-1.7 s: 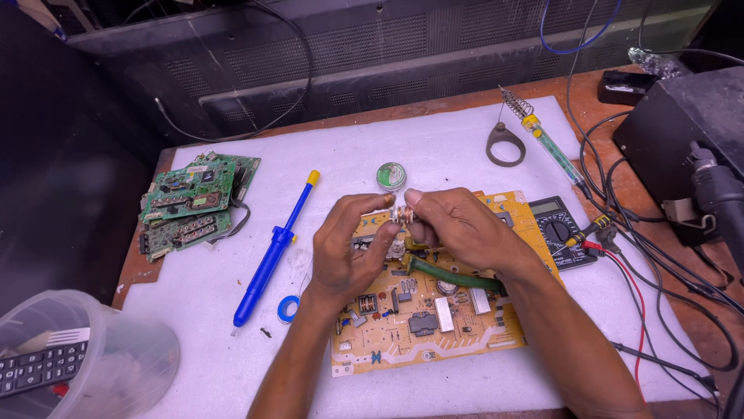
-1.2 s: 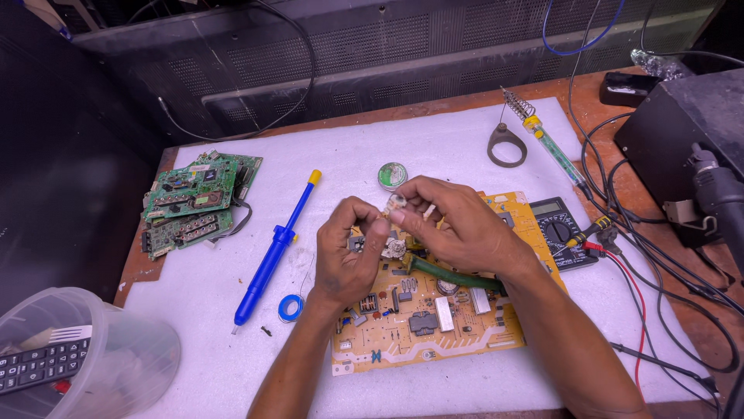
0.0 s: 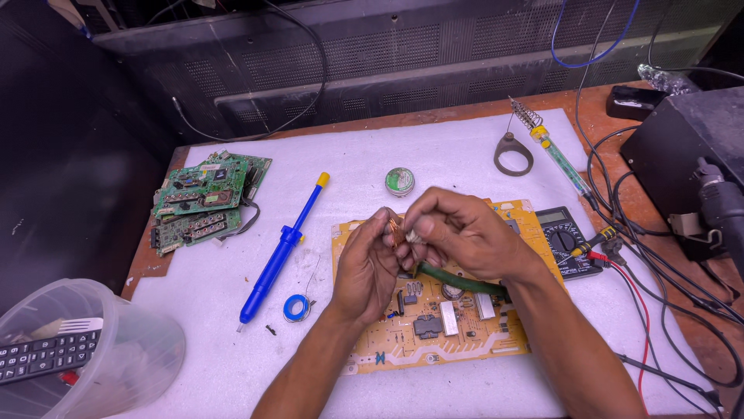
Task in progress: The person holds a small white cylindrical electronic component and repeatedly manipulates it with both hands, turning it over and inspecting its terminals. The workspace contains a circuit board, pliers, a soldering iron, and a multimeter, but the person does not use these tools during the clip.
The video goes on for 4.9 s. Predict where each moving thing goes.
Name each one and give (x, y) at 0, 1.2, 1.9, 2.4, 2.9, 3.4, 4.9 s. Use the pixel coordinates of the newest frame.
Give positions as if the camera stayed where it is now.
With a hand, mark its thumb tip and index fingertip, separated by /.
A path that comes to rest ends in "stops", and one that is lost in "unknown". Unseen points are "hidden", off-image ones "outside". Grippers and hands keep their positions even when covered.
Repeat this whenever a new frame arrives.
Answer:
small white coil bobbin: (414, 234) (396, 208) (415, 190) (409, 201) (409, 212) (417, 202) (395, 213)
thin coiled copper wire: (393, 227) (383, 231) (376, 213) (377, 175) (379, 218) hidden (362, 206)
left hand: (382, 214)/(392, 233) (368, 203)/(379, 218) (363, 219)/(377, 214) (379, 212)/(377, 176) (398, 220)/(383, 224) (400, 219)/(383, 238) (356, 204)/(361, 214)
right hand: (419, 225)/(400, 226) (401, 219)/(394, 193) (430, 187)/(417, 180) (405, 216)/(410, 188) (421, 199)/(403, 224) (429, 188)/(413, 214) (398, 223)/(402, 205)

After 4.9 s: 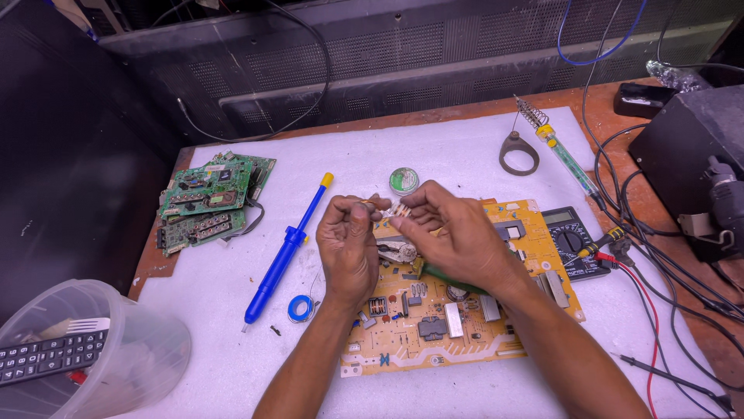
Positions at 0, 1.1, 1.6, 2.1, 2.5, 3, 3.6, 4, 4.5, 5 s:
small white coil bobbin: (398, 213) (426, 237) (443, 229) (457, 218) (449, 190) (423, 226) (423, 247) (429, 223) (427, 206) (436, 209)
thin coiled copper wire: (365, 206) (394, 249) (382, 252) (376, 224) (372, 200) (365, 169) (366, 207) (366, 228) (364, 201) (406, 215)
left hand: (358, 203)/(363, 214) (426, 248)/(394, 257) (415, 267)/(389, 261) (393, 229)/(374, 246) (380, 216)/(366, 237) (294, 223)/(361, 168) (371, 227)/(374, 237) (356, 219)/(356, 240) (319, 221)/(352, 196) (410, 226)/(409, 215)
right hand: (401, 223)/(405, 204) (417, 254)/(414, 234) (423, 248)/(419, 244) (462, 191)/(437, 220) (456, 174)/(430, 189) (407, 240)/(387, 220) (422, 229)/(415, 238) (428, 231)/(413, 222) (416, 211)/(415, 193) (421, 223)/(419, 189)

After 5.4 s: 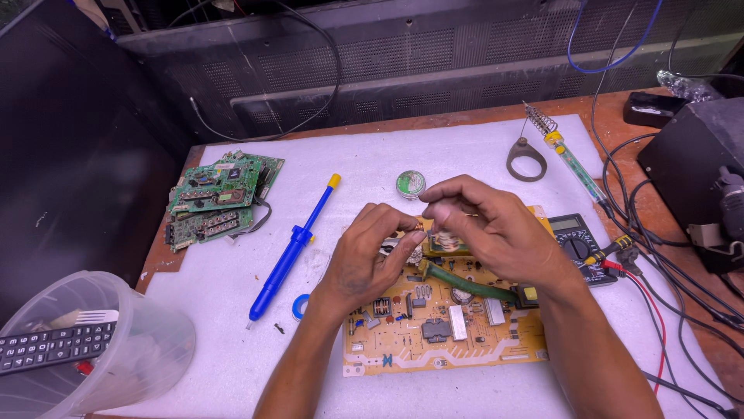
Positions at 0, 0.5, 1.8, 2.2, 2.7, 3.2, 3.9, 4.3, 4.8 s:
small white coil bobbin: (444, 237) hidden (463, 213) (474, 228) (458, 224) (441, 215) (431, 219) (447, 228) (438, 226)
thin coiled copper wire: hidden hidden hidden (388, 227) (393, 226) (397, 225) (398, 191) (397, 210) (396, 235)
left hand: (421, 233)/(420, 229) (427, 240)/(422, 242) (405, 246)/(387, 263) (368, 232)/(388, 234) (430, 247)/(435, 234) (379, 219)/(392, 224) (386, 210)/(397, 182) (424, 235)/(426, 218) (413, 232)/(397, 247)
right hand: (440, 216)/(424, 200) (437, 218)/(435, 190) (442, 227)/(436, 204) (477, 217)/(446, 216) (439, 235)/(432, 219) (425, 228)/(437, 228) (407, 228)/(428, 209) (405, 234)/(419, 206) (417, 237)/(435, 219)

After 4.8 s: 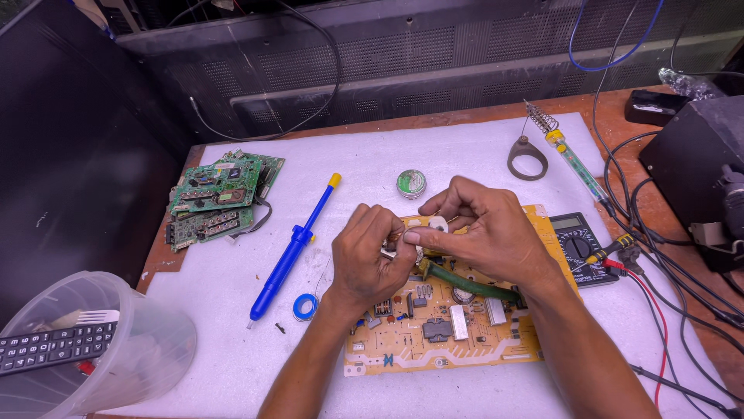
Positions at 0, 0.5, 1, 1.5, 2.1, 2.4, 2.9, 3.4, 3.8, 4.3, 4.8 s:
small white coil bobbin: (438, 225) (445, 233) (452, 241) (440, 229) (433, 231) (429, 231) (450, 232) (461, 241) (466, 212) (483, 201) (491, 183)
thin coiled copper wire: (396, 234) (389, 216) (382, 196) (374, 174) (393, 213) (401, 229) (383, 234) (364, 240) (348, 234) (339, 236) (340, 230)
left hand: (413, 231)/(397, 246) (390, 228)/(380, 248) (386, 225)/(378, 247) (307, 216)/(372, 171) (394, 225)/(393, 236) (386, 218)/(392, 235) (383, 224)/(375, 241) (363, 219)/(356, 230) (348, 215)/(339, 230) (335, 216)/(329, 234) (325, 209)/(332, 232)
right hand: (417, 236)/(436, 218) (431, 241)/(434, 228) (413, 254)/(423, 254) (444, 236)/(410, 220) (427, 222)/(411, 229) (418, 250)/(416, 232) (429, 242)/(439, 227) (432, 254)/(440, 240) (447, 235)/(445, 217) (469, 225)/(463, 205) (498, 170)/(473, 181)

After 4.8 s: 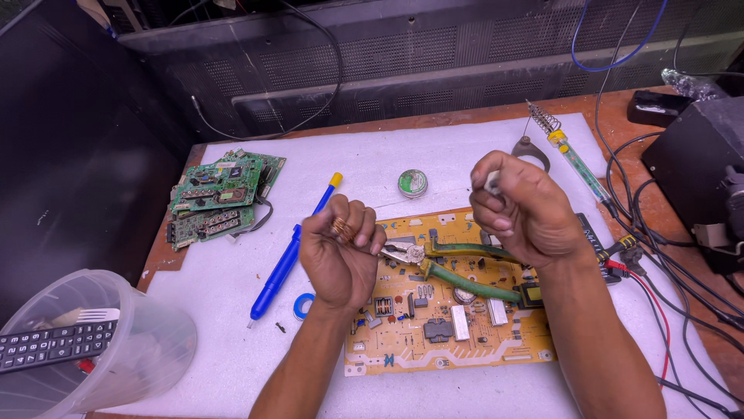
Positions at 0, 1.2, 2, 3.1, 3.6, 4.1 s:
small white coil bobbin: (494, 183) (443, 248) (433, 227) (439, 225) (485, 205) (487, 214)
thin coiled copper wire: (343, 229) (421, 246) hidden (360, 205) hidden hidden
left hand: (328, 209)/(335, 231) (410, 253)/(414, 252) (413, 242)/(398, 256) (328, 216)/(368, 202) (409, 229)/(401, 247) (402, 224)/(394, 238)
right hand: (502, 170)/(476, 180) (418, 265)/(445, 249) (430, 239)/(424, 214) (451, 220)/(429, 209) (490, 217)/(467, 186) (486, 216)/(474, 224)

